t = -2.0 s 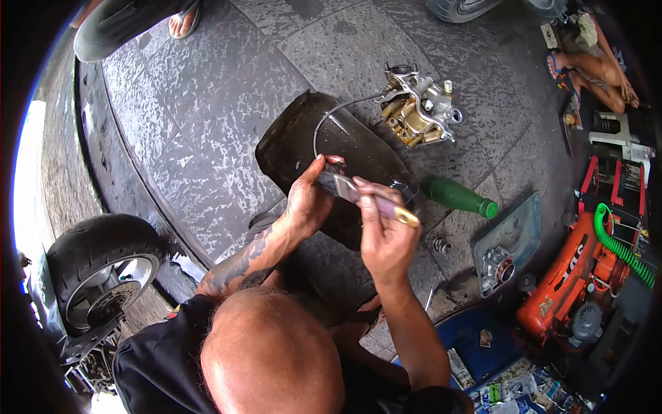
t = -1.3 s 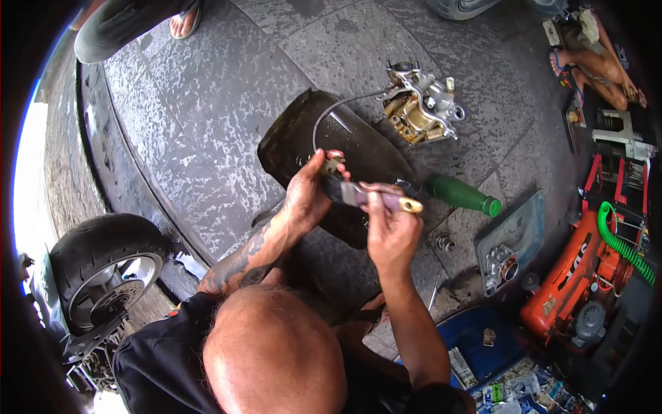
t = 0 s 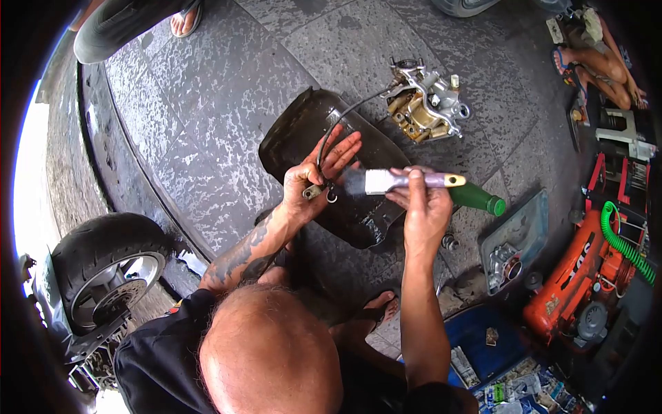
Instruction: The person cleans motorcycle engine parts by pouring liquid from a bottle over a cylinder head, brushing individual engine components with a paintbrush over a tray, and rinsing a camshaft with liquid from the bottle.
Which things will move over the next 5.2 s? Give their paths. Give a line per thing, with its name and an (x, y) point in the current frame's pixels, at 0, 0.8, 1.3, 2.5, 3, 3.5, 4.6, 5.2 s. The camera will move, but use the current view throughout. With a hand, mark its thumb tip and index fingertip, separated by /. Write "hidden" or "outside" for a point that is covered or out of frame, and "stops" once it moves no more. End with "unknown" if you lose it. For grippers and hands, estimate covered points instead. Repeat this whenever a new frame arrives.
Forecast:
paintbrush with purple and yellow handle: (398, 181) (393, 179) (397, 191) (372, 206) (371, 202) (371, 201) (393, 189) (406, 188)
black sensor cable with connector: (324, 183) (326, 182) (324, 177) (329, 164) (334, 161) (333, 162) (324, 174) (319, 164)
left hand: (317, 179)/(343, 126) (319, 173)/(342, 124) (314, 168)/(352, 133) (319, 136)/(345, 154) (317, 135)/(347, 147) (314, 136)/(346, 148) (335, 166)/(336, 159) (326, 177)/(342, 153)
right hand: (417, 170)/(407, 169) (405, 166)/(398, 164) (409, 190)/(405, 182) (375, 203)/(372, 198) (371, 200)/(368, 195) (376, 200)/(371, 189) (398, 182)/(396, 183) (415, 181)/(408, 177)

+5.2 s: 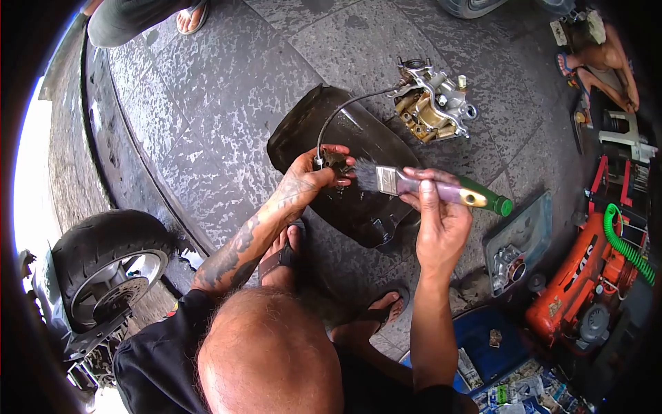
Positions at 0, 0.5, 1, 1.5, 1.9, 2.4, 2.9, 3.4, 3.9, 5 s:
paintbrush with purple and yellow handle: (416, 186) (394, 165) (411, 167) (410, 170) (418, 165) (383, 168) (401, 156) (409, 164) (407, 160) (409, 173)
black sensor cable with connector: (327, 162) (335, 164) (338, 164) (341, 165) (343, 161) (349, 161) (353, 160) (342, 153) (342, 152) (337, 149)
left hand: (334, 176)/(350, 151) (340, 180)/(350, 160) (339, 184)/(357, 165) (337, 185)/(365, 162) (345, 181)/(357, 144) (344, 180)/(349, 138) (346, 176)/(355, 133) (338, 173)/(350, 129) (343, 182)/(358, 132) (340, 174)/(352, 131)
right hand: (426, 180)/(418, 175) (408, 158)/(403, 151) (420, 161)/(415, 156) (415, 160)/(410, 158) (427, 163)/(422, 157) (382, 158)/(383, 155) (403, 148)/(399, 149) (413, 151)/(410, 151) (419, 152)/(413, 149) (428, 173)/(424, 162)

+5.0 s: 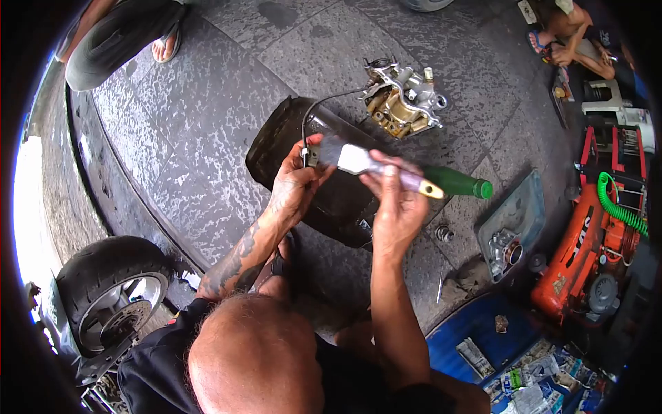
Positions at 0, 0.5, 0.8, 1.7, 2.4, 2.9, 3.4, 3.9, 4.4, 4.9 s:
paintbrush with purple and yellow handle: (378, 169) (388, 179) (386, 186) (389, 188) (381, 194) (378, 196) (375, 197) (376, 199) (378, 200) (383, 205)
black sensor cable with connector: (309, 156) (316, 152) (313, 149) (312, 144) (305, 92) (295, 70) (291, 86) stops
left hand: (315, 179)/(322, 137) (308, 144)/(325, 140) (304, 141)/(319, 137) (329, 141)/(333, 146) (323, 97)/(316, 101) (305, 74)/(311, 73) (334, 102)/(347, 80) (262, 124)/(254, 115) (314, 178)/(318, 163) (371, 224)/(382, 219)
right hand: (395, 166)/(391, 156) (407, 175)/(403, 168) (403, 181)/(398, 175) (402, 189)/(400, 187) (394, 196)/(394, 195) (390, 196)/(389, 196) (387, 197)/(385, 197) (392, 200)/(391, 199) (405, 209)/(412, 201) (440, 244)/(453, 228)

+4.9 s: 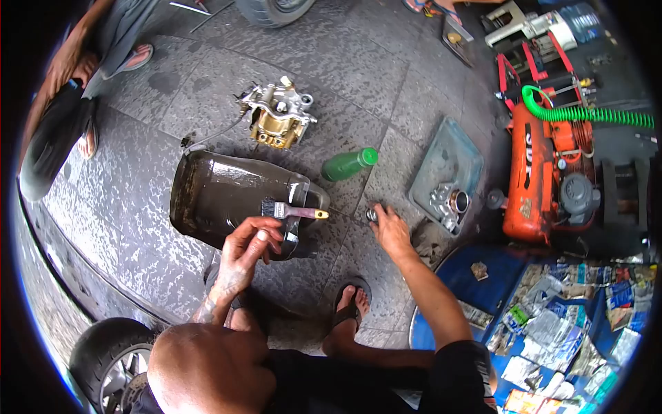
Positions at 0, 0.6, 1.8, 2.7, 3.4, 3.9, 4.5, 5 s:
paintbrush with purple and yellow handle: (294, 211) (294, 211) (278, 203) (249, 200) (269, 182) (277, 182) (252, 200) (269, 198)
short steel camshaft with bearing: (372, 215) (279, 270) (204, 214) (216, 206) stops
left hand: (265, 231)/(277, 223) (269, 230)/(298, 248) (187, 194)/(209, 192) (199, 184)/(225, 185) (186, 181)/(221, 171) (182, 177)/(206, 161) (183, 178)/(217, 185) (190, 178)/(219, 190)
right hand: (373, 225)/(378, 206) (292, 289)/(286, 264) (275, 199)/(271, 194) (247, 190)/(244, 189) (268, 165)/(262, 172) (276, 167)/(271, 173) (250, 192)/(246, 189) (262, 190)/(261, 189)

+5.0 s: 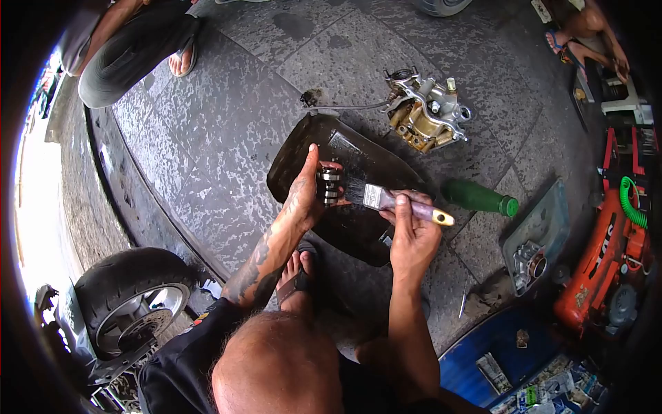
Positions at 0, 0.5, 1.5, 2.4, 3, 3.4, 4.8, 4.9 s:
paintbrush with purple and yellow handle: (398, 204) (378, 211) (382, 204) (396, 206) (401, 206) (392, 206) (414, 196) (393, 197)
left hand: (311, 144)/(340, 169) (325, 151)/(346, 168) (311, 146)/(343, 166) (312, 151)/(346, 170) (314, 151)/(347, 170) (312, 151)/(351, 166) (315, 141)/(339, 169) (325, 141)/(346, 165)
right hand: (401, 197)/(398, 193) (373, 204)/(370, 201) (383, 196)/(379, 193) (404, 201)/(398, 197) (407, 201)/(403, 196) (402, 198)/(395, 194) (433, 189)/(424, 184) (402, 190)/(398, 183)

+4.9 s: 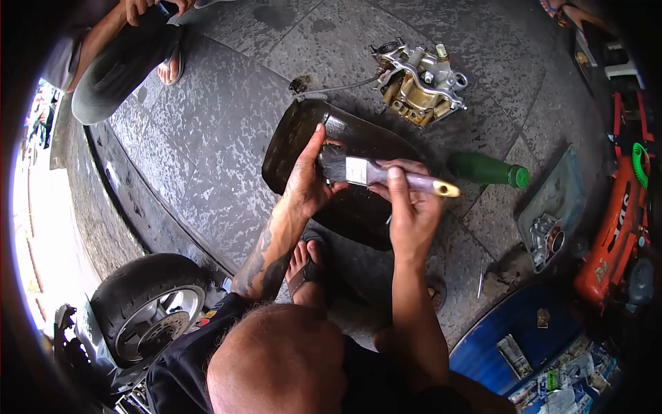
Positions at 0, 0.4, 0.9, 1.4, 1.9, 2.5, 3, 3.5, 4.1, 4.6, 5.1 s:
paintbrush with purple and yellow handle: (387, 176) (395, 177) (392, 188) (405, 176) (380, 188) (374, 201) (384, 203) (376, 203) (378, 198) (363, 220) (387, 211)
short steel camshaft with bearing: (330, 161) (332, 166) (329, 170) (332, 173) (333, 170) (331, 174) (326, 176) (326, 173) (331, 179) (326, 180) (320, 184)
left hand: (313, 126)/(338, 148) (309, 128)/(348, 149) (312, 132)/(346, 156) (317, 141)/(344, 156) (310, 133)/(348, 150) (315, 136)/(355, 156) (324, 147)/(346, 162) (320, 139)/(344, 154) (321, 142)/(350, 163) (305, 141)/(342, 162) (302, 136)/(337, 162)
right hand: (396, 167)/(391, 160) (405, 166)/(399, 166) (401, 179)/(393, 176) (408, 166)/(402, 165) (384, 183)/(379, 176) (369, 207)/(367, 195) (379, 210)/(376, 195) (370, 217)/(368, 204) (379, 208)/(375, 198) (361, 229)/(357, 221) (380, 220)/(379, 210)

